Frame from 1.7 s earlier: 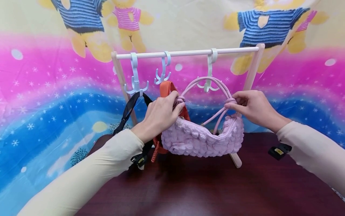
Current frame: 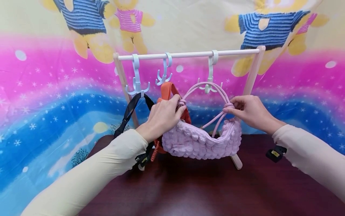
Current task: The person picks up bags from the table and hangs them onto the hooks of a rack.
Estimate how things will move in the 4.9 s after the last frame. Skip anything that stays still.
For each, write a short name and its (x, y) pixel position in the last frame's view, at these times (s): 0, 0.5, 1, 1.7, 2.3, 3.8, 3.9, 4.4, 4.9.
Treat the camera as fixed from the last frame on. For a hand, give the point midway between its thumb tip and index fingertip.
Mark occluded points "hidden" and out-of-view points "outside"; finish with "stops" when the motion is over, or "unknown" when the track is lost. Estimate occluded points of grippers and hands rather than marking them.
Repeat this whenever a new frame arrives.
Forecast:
left hand: (185, 107) (185, 107) (185, 108) (186, 110) (187, 112) (189, 117) (190, 118) (191, 120) (193, 121)
right hand: (227, 111) (227, 110) (227, 111) (227, 112) (227, 114) (226, 118) (226, 118) (225, 119) (223, 120)

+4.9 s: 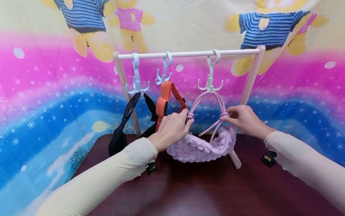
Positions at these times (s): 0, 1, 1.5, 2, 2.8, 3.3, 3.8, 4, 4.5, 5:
right hand: (223, 120) (220, 121) (219, 121) (219, 121) (220, 120) (221, 118) (221, 117) (222, 115) (223, 114) (225, 113)

